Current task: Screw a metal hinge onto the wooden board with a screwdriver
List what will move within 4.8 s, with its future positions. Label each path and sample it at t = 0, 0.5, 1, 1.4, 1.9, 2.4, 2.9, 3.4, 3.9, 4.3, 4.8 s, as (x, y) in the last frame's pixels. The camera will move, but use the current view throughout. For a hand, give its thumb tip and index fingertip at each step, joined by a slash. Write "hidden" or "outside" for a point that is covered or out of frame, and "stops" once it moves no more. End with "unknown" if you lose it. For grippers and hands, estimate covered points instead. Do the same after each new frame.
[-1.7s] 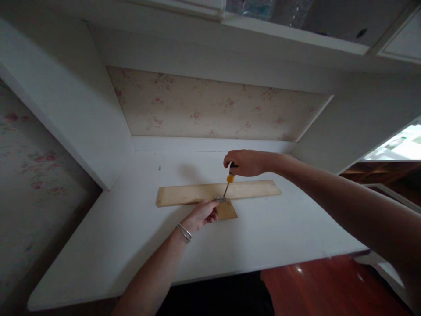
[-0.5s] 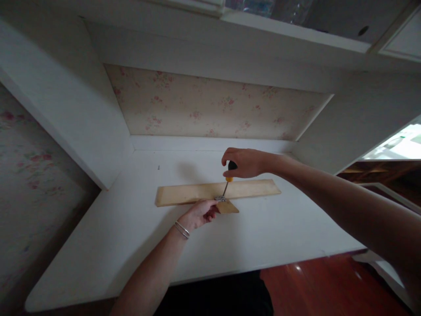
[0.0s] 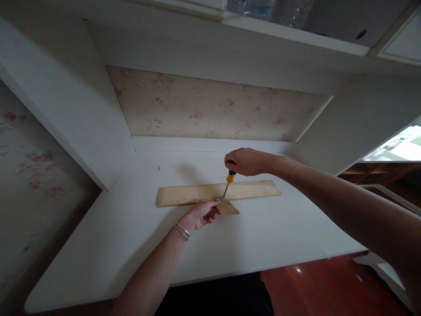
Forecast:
right hand: (228, 168)/(228, 168) (229, 174)/(224, 167) (225, 168)/(228, 168) (227, 169)/(227, 165) (231, 173)/(226, 166) (227, 172)/(226, 164) (225, 168)/(226, 160) (230, 172)/(223, 163) (227, 168)/(228, 164) (229, 166)/(227, 162) (229, 173)/(225, 163)

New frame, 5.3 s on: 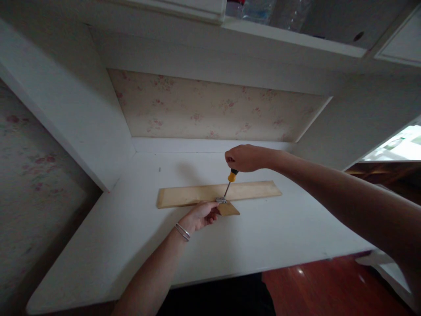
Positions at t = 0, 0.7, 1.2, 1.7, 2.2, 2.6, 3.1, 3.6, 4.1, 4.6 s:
yellow and black screwdriver: (232, 176) (230, 176) (232, 177) (232, 174) (252, 174) (270, 188) (269, 204) (266, 206) (262, 206) (276, 205)
left hand: (220, 204)/(222, 209) (221, 204)/(222, 209) (222, 204)/(221, 210) (221, 205)/(222, 210) (217, 200)/(216, 207) (231, 195)/(234, 198) (227, 195)/(226, 197) (230, 189)/(223, 193) (229, 192)/(225, 194) (233, 197)/(228, 198)
right hand: (229, 167)/(231, 166) (226, 169)/(227, 165) (231, 169)/(229, 165) (235, 166)/(230, 165) (260, 167)/(256, 165) (280, 183)/(278, 181) (281, 201)/(280, 198) (278, 203)/(277, 201) (275, 204)/(275, 201) (291, 210)/(293, 206)

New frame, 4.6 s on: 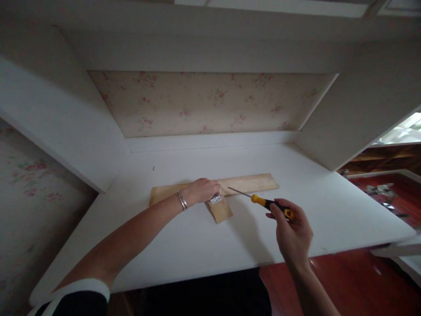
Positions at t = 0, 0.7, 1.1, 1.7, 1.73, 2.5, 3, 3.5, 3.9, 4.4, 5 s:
yellow and black screwdriver: (259, 201) (252, 207) (251, 207) (250, 207) (250, 207) (249, 199) (246, 192) (234, 185) (234, 181) (234, 184) (211, 176)
small metal screw: hidden hidden hidden (206, 181) (203, 180) (152, 168) (155, 166) stops
left hand: (219, 193)/(215, 194) (215, 192)/(216, 194) (212, 194)/(215, 196) (206, 184)/(207, 184) (203, 182)/(205, 183) (150, 169)/(151, 169) (157, 175)/(159, 172) (210, 208)/(208, 216) (208, 200)/(208, 205) (205, 197)/(206, 200) (204, 197)/(205, 201)
right hand: (274, 206)/(278, 202) (267, 212)/(270, 208) (265, 214)/(269, 209) (264, 213)/(268, 209) (264, 213)/(268, 208) (266, 201)/(268, 197) (267, 184)/(263, 181) (233, 174)/(239, 179) (245, 171)/(244, 174) (245, 175)/(244, 178) (213, 176)/(217, 168)

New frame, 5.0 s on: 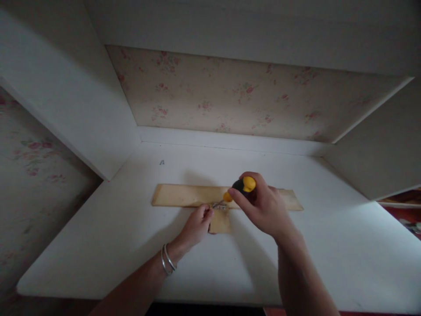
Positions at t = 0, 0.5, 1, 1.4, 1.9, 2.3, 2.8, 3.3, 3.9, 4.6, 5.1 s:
yellow and black screwdriver: (232, 193) (228, 188) (224, 182) (228, 182) (228, 182) (228, 186) (226, 184) (228, 187) (232, 189) (223, 193) (215, 193)
right hand: (235, 194)/(242, 183) (228, 180)/(237, 175) (233, 185)/(231, 166) (232, 181)/(228, 163) (232, 180)/(232, 167) (229, 180)/(230, 163) (237, 184)/(230, 167) (233, 183)/(228, 170) (235, 182)/(232, 173) (222, 184)/(225, 181) (212, 188)/(218, 179)

